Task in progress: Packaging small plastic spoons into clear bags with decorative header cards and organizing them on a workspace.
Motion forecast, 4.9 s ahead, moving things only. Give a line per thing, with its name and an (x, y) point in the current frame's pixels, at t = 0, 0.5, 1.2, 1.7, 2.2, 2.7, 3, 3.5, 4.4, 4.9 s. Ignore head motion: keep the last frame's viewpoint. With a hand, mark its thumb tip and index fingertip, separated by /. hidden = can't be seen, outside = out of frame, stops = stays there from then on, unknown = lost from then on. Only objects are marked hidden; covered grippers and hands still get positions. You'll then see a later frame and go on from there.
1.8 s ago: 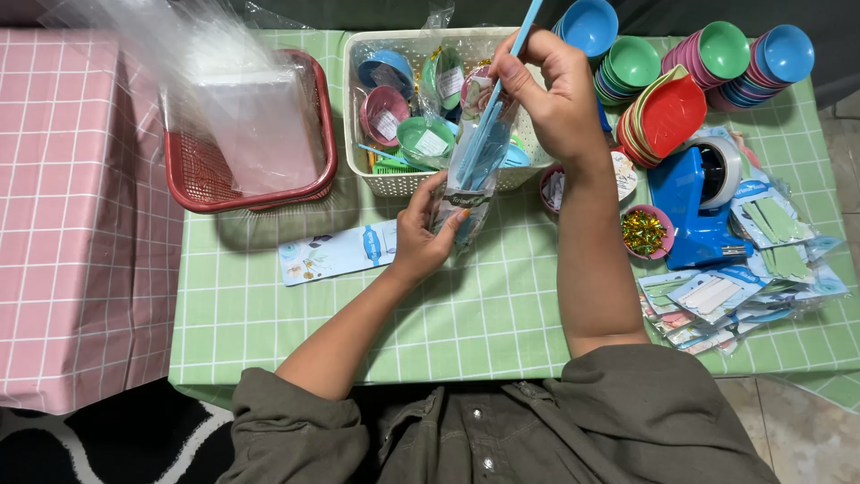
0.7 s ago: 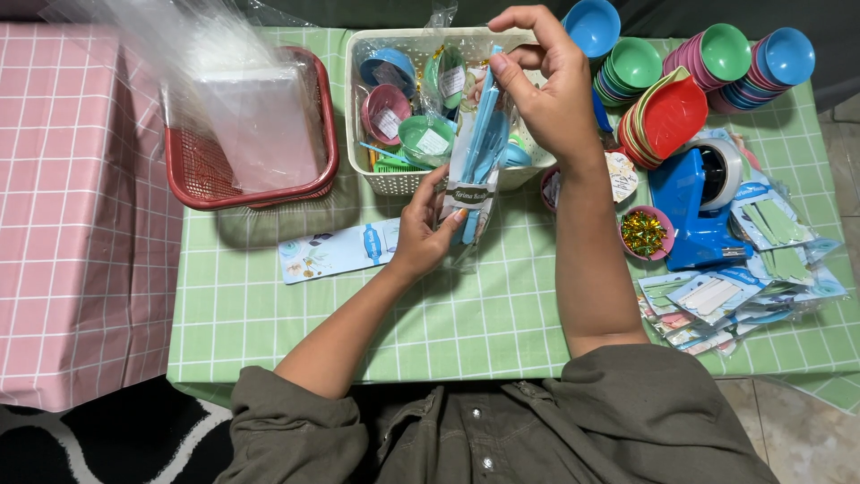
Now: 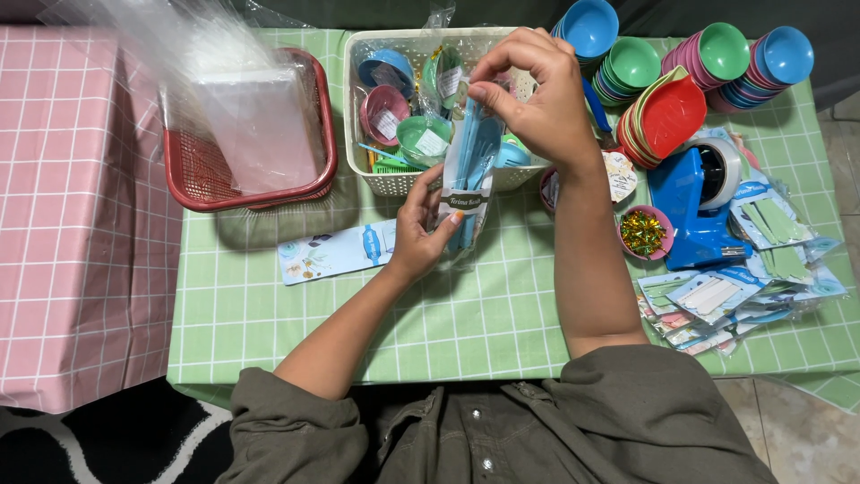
rose-print packet of blue cutlery: (472, 175) (467, 182) (465, 193) (462, 194) (462, 198) (441, 180) (417, 160) (414, 162) (440, 181) (483, 220)
light blue chopsticks: (465, 164) (458, 182) (453, 194) (446, 194) (447, 203) (431, 190) (407, 176) (404, 179) (428, 194) (470, 229)
left hand: (461, 214)/(445, 166) (461, 214)/(444, 165) (461, 213)/(442, 165) (456, 207)/(437, 164) (459, 211)/(440, 167) (438, 196)/(415, 160) (423, 189)/(392, 153) (423, 186)/(397, 150) (437, 196)/(410, 154) (453, 210)/(464, 174)
right hand: (462, 88)/(477, 84) (467, 80)/(479, 86) (446, 125)/(455, 84) (448, 144)/(439, 75) (450, 151)/(428, 92) (472, 93)/(487, 12) (424, 146)/(419, 89) (405, 126)/(400, 123) (441, 84)/(437, 98) (498, 121)/(487, 133)

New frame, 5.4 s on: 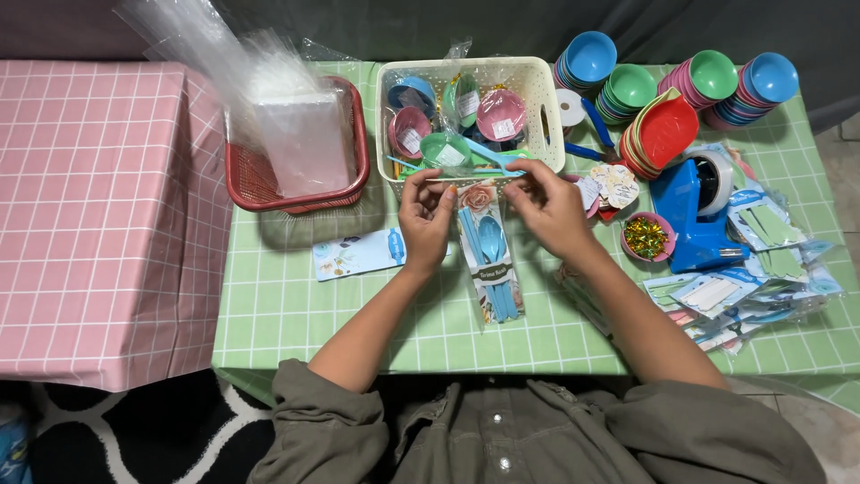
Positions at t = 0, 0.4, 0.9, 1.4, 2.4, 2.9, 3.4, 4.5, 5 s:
rose-print packet of blue cutlery: (489, 253) (486, 250) (493, 259) (497, 264) (511, 277) (502, 282) (480, 284) (393, 291) (394, 291)
light blue chopsticks: (481, 263) (476, 260) (483, 271) (487, 273) (503, 283) hidden hidden hidden hidden
rose-print packet of green cutlery: (580, 293) (590, 292) (621, 286) stops
left hand: (449, 190)/(437, 173) (442, 189)/(421, 169) (463, 197)/(465, 182) (461, 198)/(476, 186) (478, 217)/(489, 214) (496, 223)/(504, 204) (481, 207)/(488, 201) (344, 253)/(345, 233) (341, 252)/(342, 231)
right hand: (507, 192)/(505, 170) (600, 327)/(577, 304) (518, 215)/(517, 182) (517, 206)/(508, 182) (514, 218)/(523, 215) (499, 212)/(510, 214) (478, 239)/(474, 237) (418, 193)/(413, 181) (426, 183)/(407, 180)

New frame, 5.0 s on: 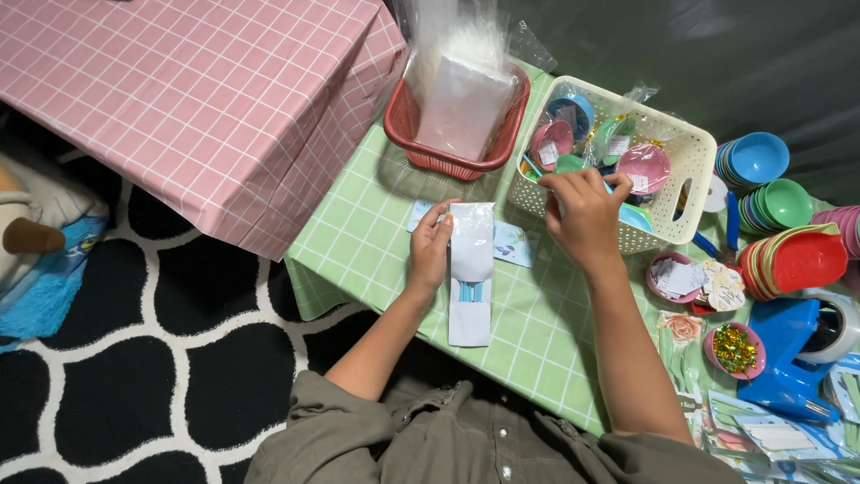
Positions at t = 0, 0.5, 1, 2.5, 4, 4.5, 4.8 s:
rose-print packet of blue cutlery: (470, 274) (470, 275) (478, 274) (459, 264) (659, 253) (767, 327) outside
light blue chopsticks: hidden hidden hidden hidden hidden (637, 328) (785, 406)
left hand: (444, 217)/(453, 200) (446, 217)/(455, 200) (447, 222)/(452, 199) (459, 230)/(464, 205) (564, 281)/(565, 221) (564, 288)/(581, 256) (486, 271)/(496, 239)
right hand: (554, 195)/(541, 183) (559, 191)/(538, 185) (521, 203)/(518, 203) (491, 231)/(486, 228) (540, 285)/(563, 243) (681, 325)/(731, 289) (851, 405)/outside

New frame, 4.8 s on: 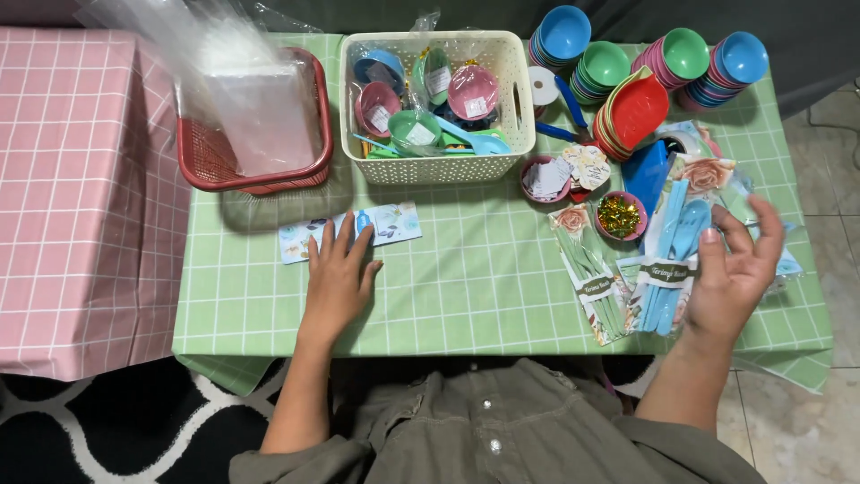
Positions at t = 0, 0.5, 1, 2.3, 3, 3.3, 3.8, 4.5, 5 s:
rose-print packet of blue cutlery: (676, 249) (516, 262) (522, 252) stops
light blue chopsticks: (661, 255) (514, 266) hidden hidden hidden hidden hidden hidden hidden
light blue floral card: (349, 233) (360, 247) (406, 245) (531, 205) (457, 208) (526, 166) (514, 229) (482, 209) (542, 169)
clear plastic sleeve: hidden hidden hidden (408, 191) (419, 219) (427, 256) (406, 247) (449, 260) (424, 255)
left hand: (376, 263)/(370, 228) (363, 257)/(379, 245) (394, 255)/(407, 238) (378, 145)/(261, 66) (390, 161)/(359, 122) (406, 175)/(374, 134) (278, 152)/(368, 162) (455, 257)/(467, 221) (438, 199)/(446, 187)
right hand: (706, 229)/(753, 201) (529, 249)/(519, 217) (477, 271)/(477, 241) (555, 175)/(537, 167) (446, 218)/(446, 224) (528, 146)/(499, 163) (503, 233)/(517, 252) (467, 217)/(472, 233) (562, 153)/(552, 139)

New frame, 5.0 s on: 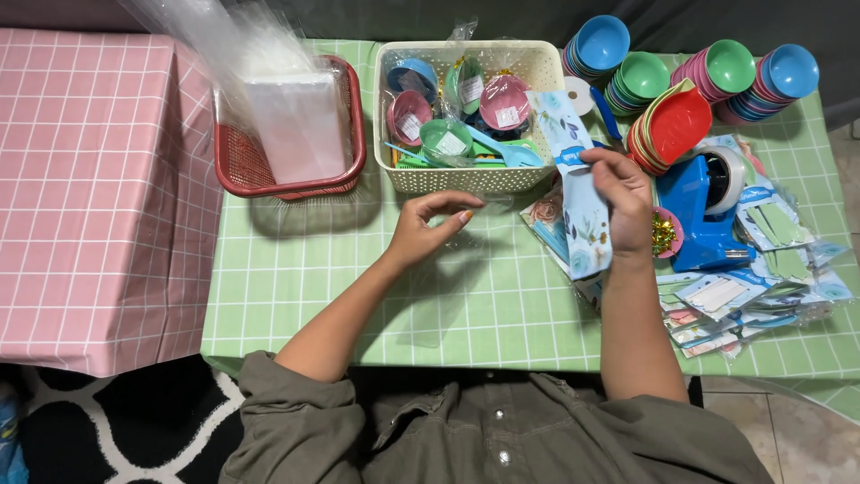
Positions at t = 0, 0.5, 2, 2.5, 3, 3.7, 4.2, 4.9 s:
light blue floral card: (578, 184) (629, 146) (568, 203) (558, 201) (554, 200) (523, 208) (521, 190) (502, 209)
clear plastic sleeve: (454, 269) (465, 267) (466, 274) (463, 275) (458, 278) (454, 286) (451, 285) (443, 289)
left hand: (471, 212)/(480, 201) (473, 213)/(463, 195) (482, 221)/(473, 190) (476, 219)/(465, 181) (475, 216)/(471, 191) (481, 222)/(478, 192) (480, 216)/(473, 184) (480, 216)/(477, 192)
right hand: (601, 169)/(590, 154) (619, 162)/(609, 164) (538, 195)/(548, 179) (534, 197)/(536, 185) (535, 198)/(535, 188) (509, 203)/(505, 199) (503, 181)/(528, 229) (513, 197)/(518, 202)

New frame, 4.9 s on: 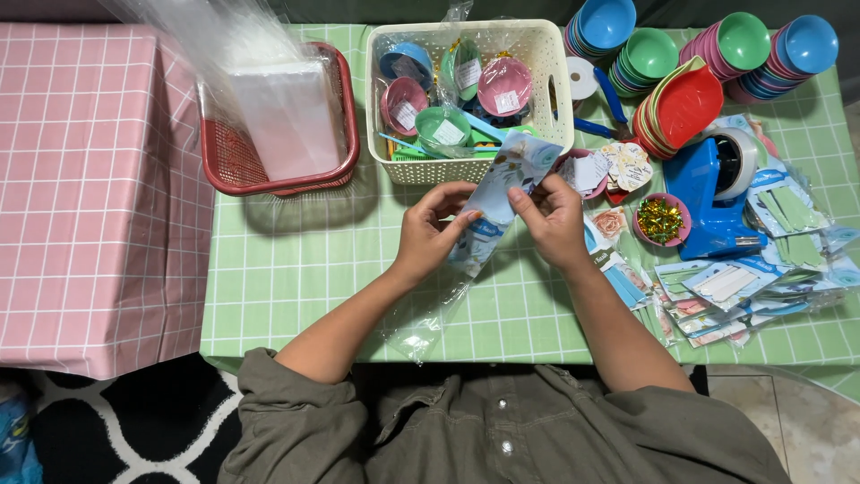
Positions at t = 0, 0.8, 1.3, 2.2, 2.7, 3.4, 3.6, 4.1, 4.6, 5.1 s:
light blue floral card: (500, 202) (501, 212) (494, 199) (476, 222) (474, 254) (455, 250) (459, 244) (462, 240) (451, 228) (445, 222)
clear plastic sleeve: (441, 285) (502, 302) (462, 279) (454, 280) (461, 283) (444, 271) (448, 270) (452, 265) (446, 255) (440, 247)
light blue plastic spoon and fork: (497, 133) (497, 133) (497, 133) (497, 133) (497, 133) (487, 120) (477, 94) (503, 92) (489, 79) (487, 94)
left hand: (478, 209)/(474, 184) (481, 225)/(478, 220) (471, 210)/(475, 211) (472, 209)/(465, 179) (489, 235)/(494, 209) (475, 230)/(479, 210) (474, 220)/(479, 193) (469, 209)/(464, 170) (458, 200)/(437, 154) (455, 197)/(440, 161)
right hand: (512, 189)/(517, 193) (491, 213)/(505, 196) (503, 197)/(506, 203) (502, 198)/(526, 139) (518, 181)/(518, 156) (487, 144)/(497, 133) (499, 109)/(499, 105) (524, 145)/(520, 94) (517, 110)/(508, 91) (527, 114)/(510, 76)

